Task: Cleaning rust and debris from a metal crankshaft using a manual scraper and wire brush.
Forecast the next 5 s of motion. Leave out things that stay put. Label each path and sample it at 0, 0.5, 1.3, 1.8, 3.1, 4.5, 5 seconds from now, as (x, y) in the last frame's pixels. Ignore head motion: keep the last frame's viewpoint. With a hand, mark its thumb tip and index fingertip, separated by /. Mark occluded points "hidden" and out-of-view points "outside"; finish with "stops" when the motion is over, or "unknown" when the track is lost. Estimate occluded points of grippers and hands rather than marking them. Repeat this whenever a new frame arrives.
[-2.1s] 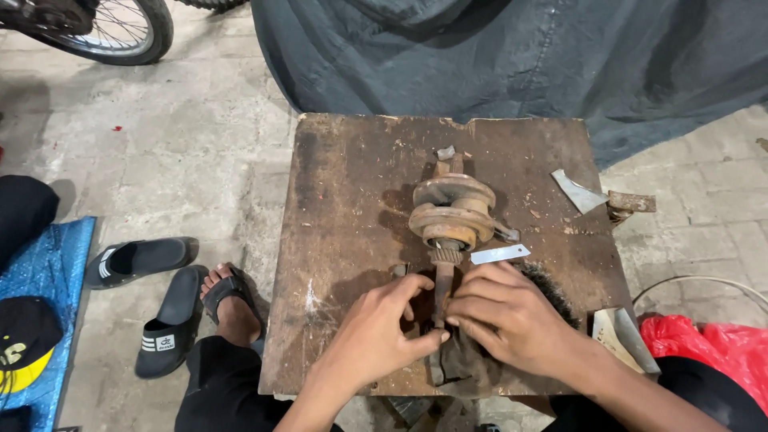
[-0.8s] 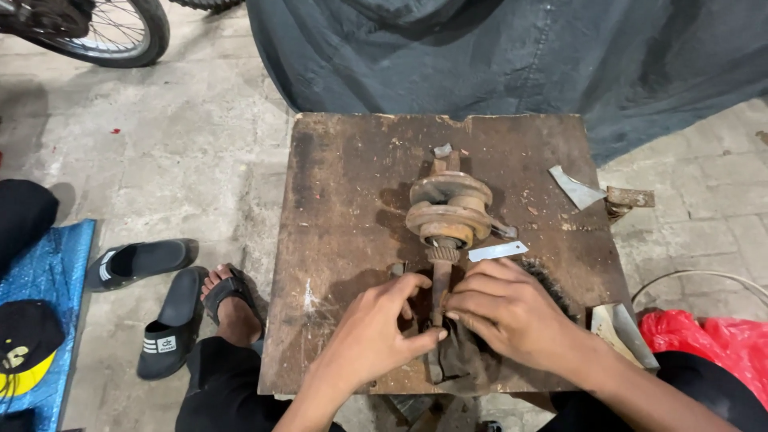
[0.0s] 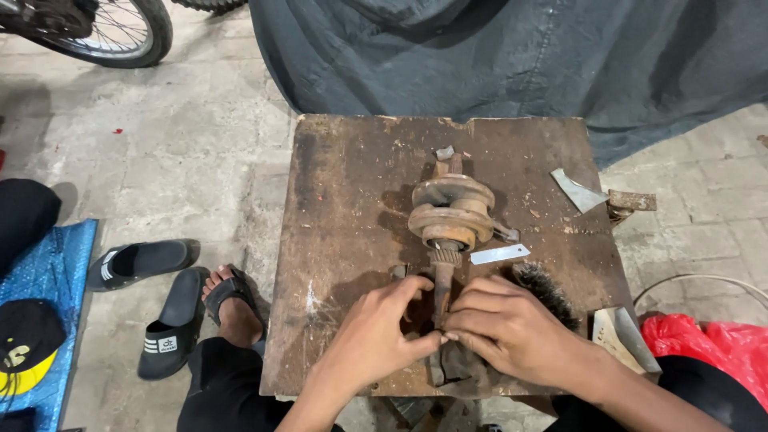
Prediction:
small rusty scraper piece: (442, 322) hidden hidden hidden (443, 315) (445, 326) (459, 310)
left hand: (430, 341)/(425, 294) (454, 301)/(436, 233) (439, 275)/(429, 239) (445, 279)/(440, 240) (431, 266)/(432, 242) (422, 318)/(424, 302) (440, 351)/(422, 322)
right hand: (454, 338)/(449, 330) (452, 331)/(453, 324) (454, 332)/(449, 326) (454, 333)/(455, 326) (452, 334)/(452, 325) (458, 344)/(454, 338) (466, 326)/(463, 321)

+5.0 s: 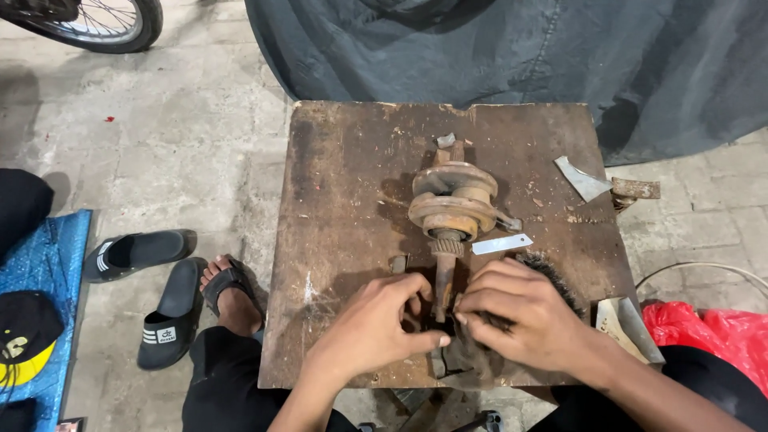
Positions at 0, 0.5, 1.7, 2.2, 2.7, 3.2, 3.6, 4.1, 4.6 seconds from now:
small rusty scraper piece: (457, 304) (450, 303) (445, 297) (446, 293) (450, 293) (447, 293) (444, 306) (445, 305) (448, 296)
left hand: (438, 345)/(420, 316) (431, 331)/(425, 288) (431, 332)/(409, 309) (435, 331)/(408, 311) (437, 332)/(409, 310) (437, 330)/(407, 312) (431, 331)/(407, 313) (430, 331)/(405, 315) (436, 332)/(409, 314)
right hand: (465, 320)/(461, 315) (454, 318)/(450, 315) (451, 309)/(448, 304) (454, 303)/(452, 302) (457, 302)/(454, 299) (454, 306)/(453, 298) (452, 319)/(449, 310) (451, 310)/(446, 307) (454, 306)/(451, 303)

